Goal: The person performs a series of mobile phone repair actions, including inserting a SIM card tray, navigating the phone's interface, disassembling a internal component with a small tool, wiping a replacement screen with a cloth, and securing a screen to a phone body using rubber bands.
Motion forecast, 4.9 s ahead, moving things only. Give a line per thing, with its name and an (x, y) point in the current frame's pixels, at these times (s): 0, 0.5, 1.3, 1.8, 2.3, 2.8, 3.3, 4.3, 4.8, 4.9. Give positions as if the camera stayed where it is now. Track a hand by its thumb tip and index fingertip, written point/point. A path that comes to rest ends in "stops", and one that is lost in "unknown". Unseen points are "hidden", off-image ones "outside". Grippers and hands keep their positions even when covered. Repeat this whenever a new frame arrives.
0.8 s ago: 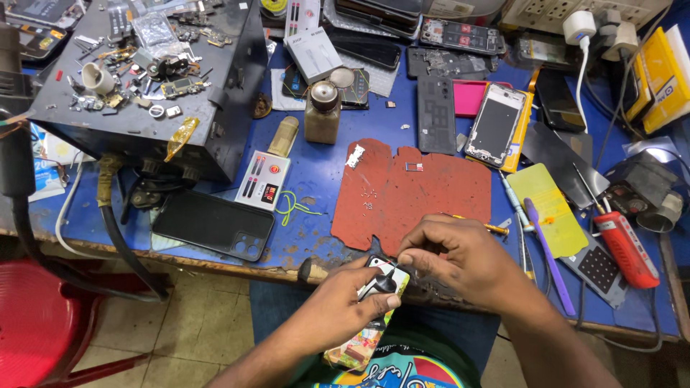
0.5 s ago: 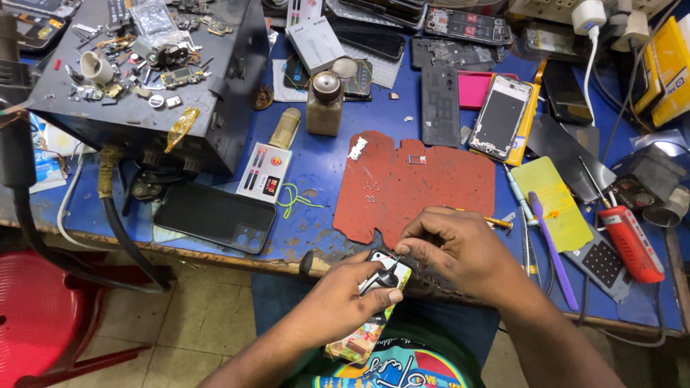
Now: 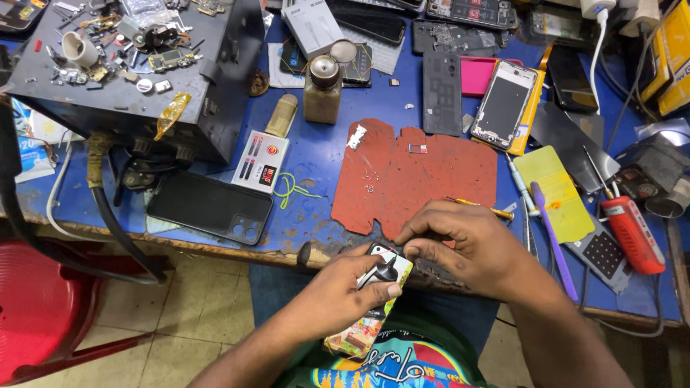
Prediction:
smartphone wrapped in rubber bands: (369, 303) (371, 301) (372, 298) (372, 306) (355, 300) (312, 293) (265, 288) (287, 190) (311, 192) (302, 191)
small black-and-white glue tube: (381, 272) (382, 269) (384, 267) (386, 279) (360, 278) (310, 216) (227, 142) (206, 133) stops
black phone case: (209, 207) (209, 207) (209, 207) (209, 207) (209, 207) (209, 207) (209, 207) (209, 207) (153, 225) (163, 221)
small white blade box: (260, 162) (260, 162) (260, 162) (260, 162) (260, 162) (260, 162) (260, 162) (260, 162) (220, 228) (214, 224)
left hand: (400, 290)/(395, 272) (396, 289)/(396, 270) (398, 286)/(396, 268) (400, 302)/(395, 278) (367, 254)/(380, 257) (299, 244)/(325, 261) (265, 270)/(248, 215) (236, 257)/(230, 243) (70, 264)/(79, 243) (93, 257)/(101, 237)
right hand: (408, 253)/(405, 242) (418, 248)/(411, 237) (417, 257)/(408, 246) (403, 266)/(409, 256) (389, 254)/(381, 231) (343, 209)/(340, 178) (304, 176)/(301, 159) (311, 238)/(297, 177) (354, 196)/(298, 201) (345, 197)/(292, 192)

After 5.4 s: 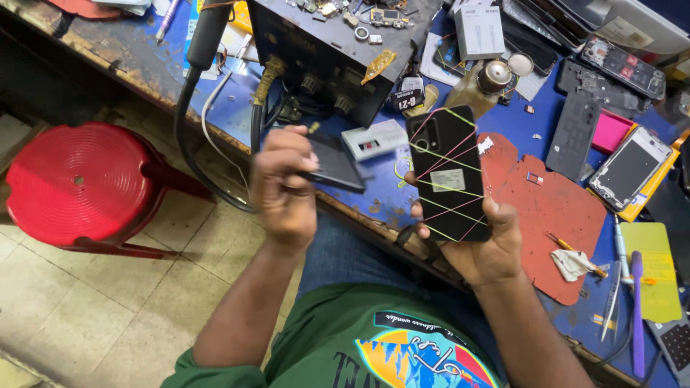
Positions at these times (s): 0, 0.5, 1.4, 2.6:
smartphone wrapped in rubber bands: (448, 175) (422, 174) (386, 174) (350, 187)
black phone case: (327, 163) (320, 176) (359, 184) (351, 189)
small white blade box: (374, 140) (349, 148) stops
left hand: (303, 176)/(305, 163) (220, 141)/(268, 138) (368, 207)/(366, 155) (364, 214)/(352, 171)
right hand: (494, 201)/(435, 161) (438, 229)/(426, 169) (392, 221)/(394, 160) (363, 244)/(369, 180)

